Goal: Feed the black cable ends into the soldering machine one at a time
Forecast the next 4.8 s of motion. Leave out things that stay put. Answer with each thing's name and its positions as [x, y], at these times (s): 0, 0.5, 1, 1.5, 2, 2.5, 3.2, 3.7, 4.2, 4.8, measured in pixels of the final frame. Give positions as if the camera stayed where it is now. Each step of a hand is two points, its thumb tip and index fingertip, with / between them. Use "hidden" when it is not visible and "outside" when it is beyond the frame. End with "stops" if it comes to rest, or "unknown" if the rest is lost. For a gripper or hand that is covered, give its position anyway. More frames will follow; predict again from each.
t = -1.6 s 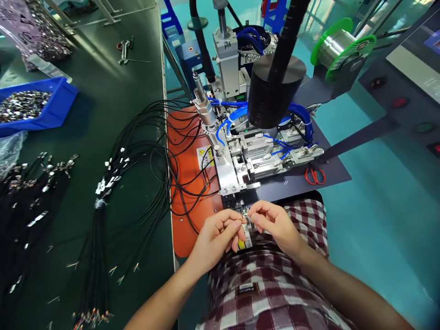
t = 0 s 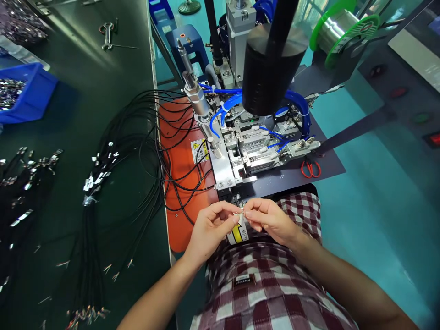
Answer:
left hand: [242, 216]/[242, 214] [244, 216]/[244, 215] [241, 215]/[241, 212] [238, 215]/[237, 211] [237, 212]/[236, 210] [241, 214]/[239, 216] [237, 211]/[233, 219] [237, 211]/[233, 218] [240, 213]/[236, 219] [239, 215]/[236, 221]
right hand: [245, 212]/[247, 217] [245, 211]/[248, 214] [244, 211]/[247, 215] [243, 211]/[243, 216] [238, 212]/[242, 218] [242, 218]/[243, 224] [239, 210]/[240, 213] [239, 211]/[243, 216] stops

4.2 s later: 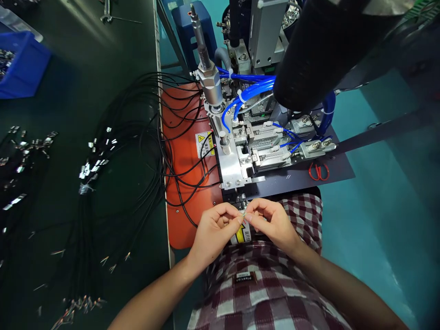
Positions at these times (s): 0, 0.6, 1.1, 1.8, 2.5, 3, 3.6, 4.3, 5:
left hand: [247, 217]/[242, 222] [246, 219]/[242, 224] [249, 226]/[243, 230] [244, 214]/[240, 220] [241, 211]/[238, 217] [241, 212]/[239, 217] stops
right hand: [243, 214]/[247, 218] [246, 216]/[247, 220] [247, 223]/[247, 225] [245, 215]/[247, 216] [245, 213]/[247, 217] [244, 213]/[245, 215] [244, 214]/[246, 215] [243, 213]/[245, 215] [245, 210]/[247, 217]

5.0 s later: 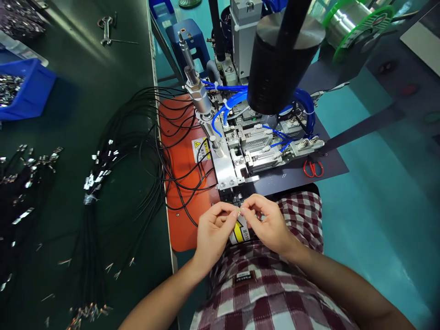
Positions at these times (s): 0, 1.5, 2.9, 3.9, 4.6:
left hand: [239, 212]/[239, 216] [229, 207]/[237, 197] stops
right hand: [241, 208]/[243, 214] [242, 193]/[245, 198] [242, 192]/[244, 197] [245, 190]/[245, 193] [243, 193]/[242, 196]

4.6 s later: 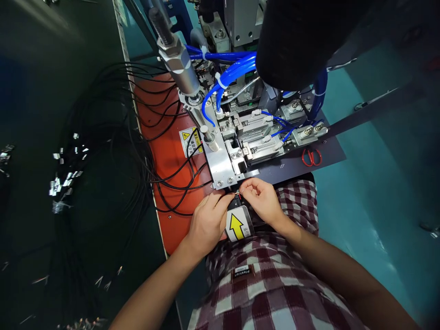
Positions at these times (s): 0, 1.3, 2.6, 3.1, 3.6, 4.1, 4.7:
black cable with stripped ends: [164, 198] [166, 195] [168, 199] [147, 198] stops
left hand: [225, 205]/[235, 195] [227, 206]/[235, 195] [228, 209]/[236, 195] [216, 215]/[226, 198] [214, 224]/[209, 202] [185, 203]/[186, 186] [149, 219]/[153, 211]
right hand: [241, 189]/[241, 192] [245, 195]/[243, 199] [241, 185]/[243, 195] [240, 185]/[243, 195] [261, 178]/[255, 186] [277, 188]/[272, 191] [206, 245]/[195, 245]

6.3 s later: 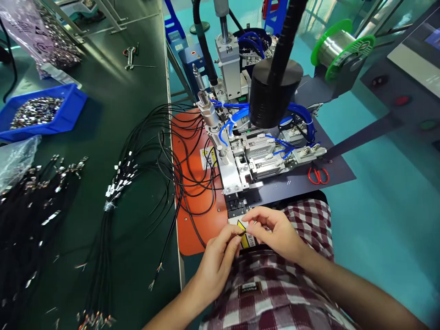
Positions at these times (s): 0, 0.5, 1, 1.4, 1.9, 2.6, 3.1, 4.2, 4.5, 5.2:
left hand: [239, 239]/[245, 231] [241, 222]/[245, 205] [245, 223]/[245, 214] [245, 218]/[246, 224] [246, 218]/[246, 225] [246, 219]/[246, 226] [251, 224]/[249, 229] [246, 222]/[245, 225] stops
right hand: [245, 227]/[241, 224] [253, 211]/[253, 217] [244, 223]/[248, 228] [248, 222]/[250, 225] [250, 218]/[251, 221] [249, 218]/[253, 223] [250, 219]/[254, 225] [249, 221]/[252, 223] stops

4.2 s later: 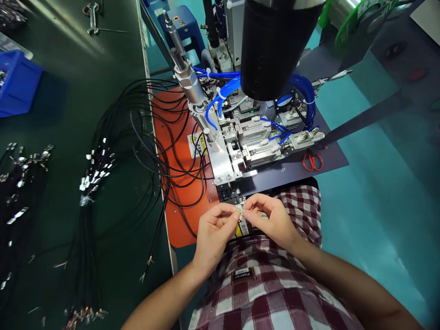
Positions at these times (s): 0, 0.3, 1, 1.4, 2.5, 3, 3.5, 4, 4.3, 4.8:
left hand: [239, 212]/[238, 215] [238, 213]/[238, 214] [239, 211]/[237, 214] [239, 212]/[237, 214] [238, 211]/[237, 215] [240, 210]/[239, 213] [242, 213]/[242, 212] [228, 204]/[235, 199] [224, 202]/[236, 193] [223, 204]/[235, 192]
right hand: [242, 212]/[246, 213] [240, 212]/[244, 213] [239, 211]/[245, 213] [240, 210]/[244, 211] [241, 209]/[244, 212] [243, 205]/[244, 212] [243, 206]/[248, 214] [241, 191]/[246, 196] [240, 187]/[244, 194] [240, 187]/[243, 193]

